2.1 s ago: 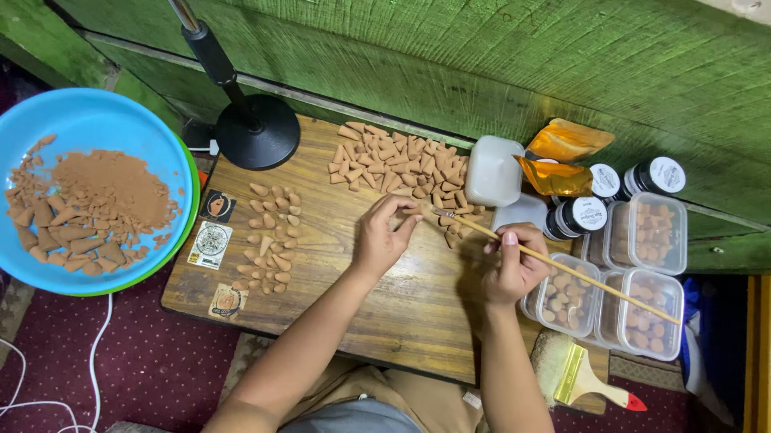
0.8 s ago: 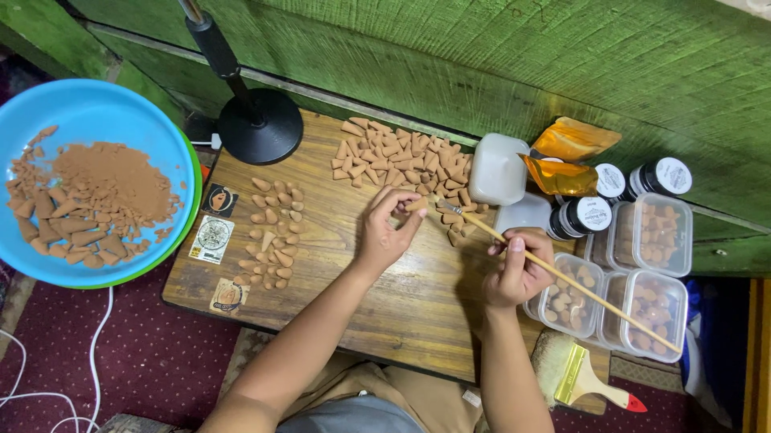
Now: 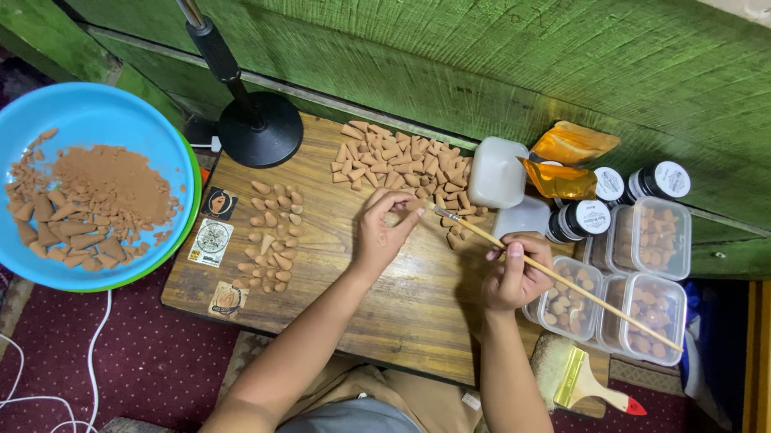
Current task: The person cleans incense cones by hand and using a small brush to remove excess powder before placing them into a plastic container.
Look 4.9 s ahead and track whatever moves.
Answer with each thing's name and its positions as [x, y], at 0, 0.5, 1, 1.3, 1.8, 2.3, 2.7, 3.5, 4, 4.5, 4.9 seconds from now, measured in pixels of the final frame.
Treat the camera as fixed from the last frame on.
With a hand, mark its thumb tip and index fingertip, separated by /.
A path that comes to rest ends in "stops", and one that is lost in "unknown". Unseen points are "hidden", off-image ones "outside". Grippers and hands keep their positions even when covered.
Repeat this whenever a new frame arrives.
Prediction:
right hand: [517, 244]/[507, 246] [500, 237]/[494, 240] [498, 240]/[489, 242] [500, 240]/[491, 241] [503, 232]/[495, 238] [504, 234]/[496, 238] [512, 240]/[503, 243] [510, 236]/[501, 240] stops

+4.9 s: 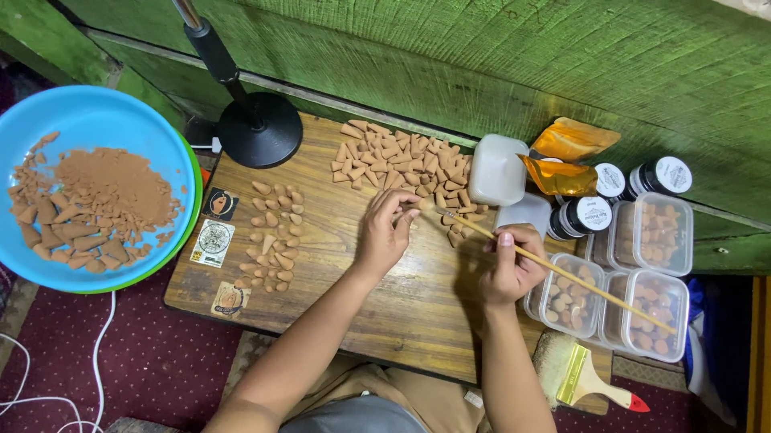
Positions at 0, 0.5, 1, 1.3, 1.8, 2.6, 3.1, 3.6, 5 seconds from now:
long thin wooden paintbrush: [552, 269] [551, 276] [552, 275] [543, 283] [538, 283] [552, 275] [548, 271] [540, 255] [410, 191]
brown incense cone: [419, 204] [420, 201] [420, 202] [420, 202] [421, 202] [417, 207] [419, 205] [410, 202] [295, 209]
left hand: [417, 212]/[417, 203] [418, 207]/[421, 199] [419, 207]/[420, 198] [419, 208]/[420, 198] [417, 209]/[418, 199] [421, 212]/[419, 203] [419, 210]/[415, 203] [412, 210]/[415, 197] [303, 214]/[302, 211]
right hand: [508, 232]/[500, 238] [505, 237]/[497, 240] [509, 235]/[499, 238] [496, 239]/[491, 237] [490, 234]/[486, 238] [511, 237]/[500, 239] [503, 231]/[493, 236] [497, 227]/[489, 231] [358, 187]/[357, 198]

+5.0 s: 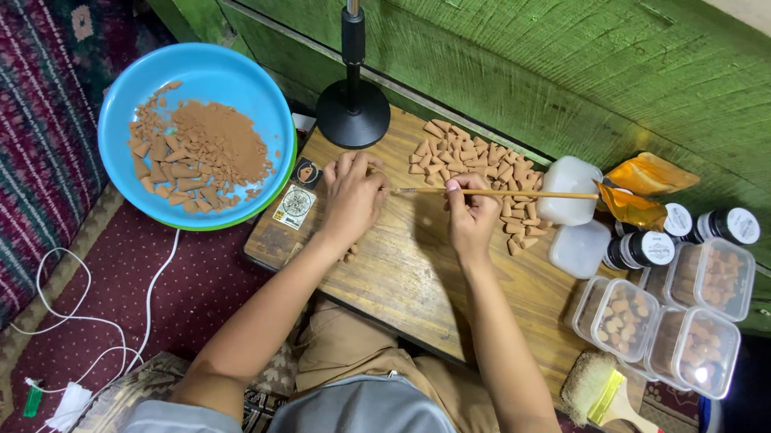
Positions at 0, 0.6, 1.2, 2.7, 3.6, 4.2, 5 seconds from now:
long thin wooden paintbrush: [496, 192] [512, 198] [590, 246] [628, 287] [621, 286] [623, 287] [624, 280]
left hand: [381, 197]/[380, 193] [389, 194]/[390, 184] [433, 172]/[436, 159] [496, 201]/[492, 196] [490, 201]/[490, 195] [492, 201]/[492, 197] [491, 206]/[482, 208]
right hand: [448, 180]/[444, 190] [468, 183]/[460, 190] [547, 218]/[539, 222] [581, 240]/[570, 241] [577, 238]/[568, 242] [582, 239]/[570, 242] [586, 244]/[573, 246]

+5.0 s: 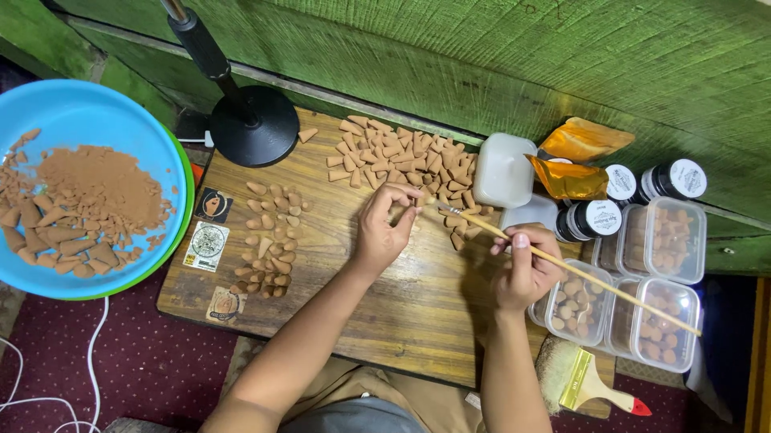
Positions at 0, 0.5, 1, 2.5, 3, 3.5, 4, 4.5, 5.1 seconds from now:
left hand: [420, 206]/[408, 211] [420, 204]/[408, 209] [422, 205]/[407, 203] [423, 205]/[415, 204] [428, 207]/[419, 205] [425, 205]/[420, 202] [418, 202]/[418, 195] [422, 205]/[423, 198] [414, 198]/[418, 191]

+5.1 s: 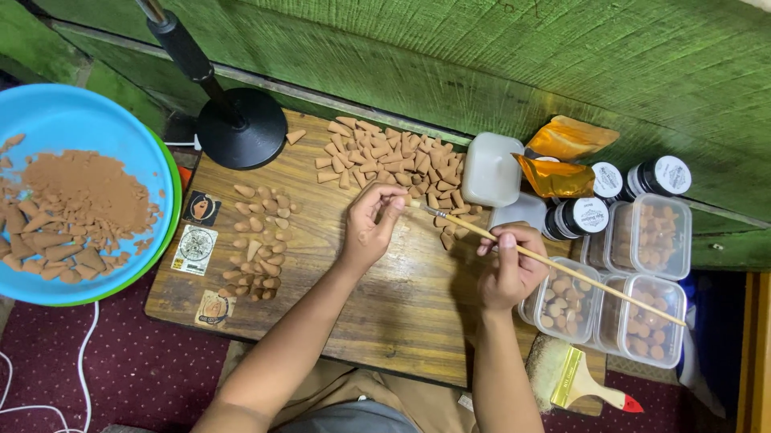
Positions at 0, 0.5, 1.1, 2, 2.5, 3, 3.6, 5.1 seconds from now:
long thin wooden paintbrush: [547, 262] [550, 276] [552, 282] [554, 280] [555, 283] [541, 275] [543, 278] [544, 288]
left hand: [403, 198]/[406, 191] [415, 209]/[411, 200] [412, 206]/[407, 200] [408, 208]/[409, 200] [413, 208]/[415, 201] [413, 210]/[414, 201] [415, 209]/[408, 199] [411, 214]/[414, 204]
right hand: [509, 235]/[497, 235] [506, 242]/[494, 242] [502, 239]/[492, 241] [510, 245]/[498, 245] [511, 245]/[500, 246] [490, 236]/[480, 240] [496, 233]/[487, 237] [490, 238]/[481, 242]

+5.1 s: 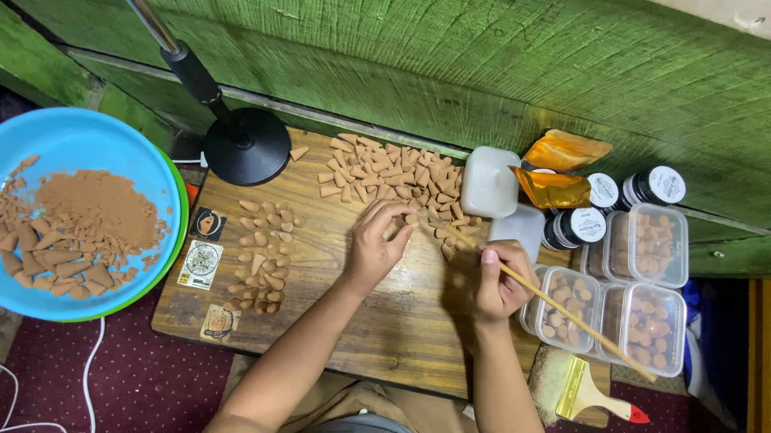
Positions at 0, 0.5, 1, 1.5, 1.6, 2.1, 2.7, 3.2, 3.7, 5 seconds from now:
long thin wooden paintbrush: [545, 297] [549, 276] [546, 265] [545, 279] [546, 278] [535, 261] [511, 253] [422, 248] [414, 237] [423, 235]
brown incense cone: [412, 218] [404, 216] [408, 210] [407, 209] [405, 210] [403, 213] [355, 229] [295, 245] [292, 235] hidden
left hand: [412, 226]/[415, 216] [415, 219]/[407, 209] [409, 216]/[405, 206] [412, 216]/[405, 208] [406, 214]/[399, 206] [403, 215]/[402, 202] [356, 237]/[356, 227] [299, 250]/[298, 246] [296, 243]/[295, 237] [300, 243]/[302, 241]
right hand: [490, 249]/[481, 253] [505, 242]/[494, 246] [516, 241]/[503, 242] [508, 249]/[498, 249] [512, 251]/[499, 250] [512, 242]/[498, 242] [483, 236]/[473, 237] [379, 237]/[373, 243] [371, 228]/[365, 234] [377, 225]/[370, 232]

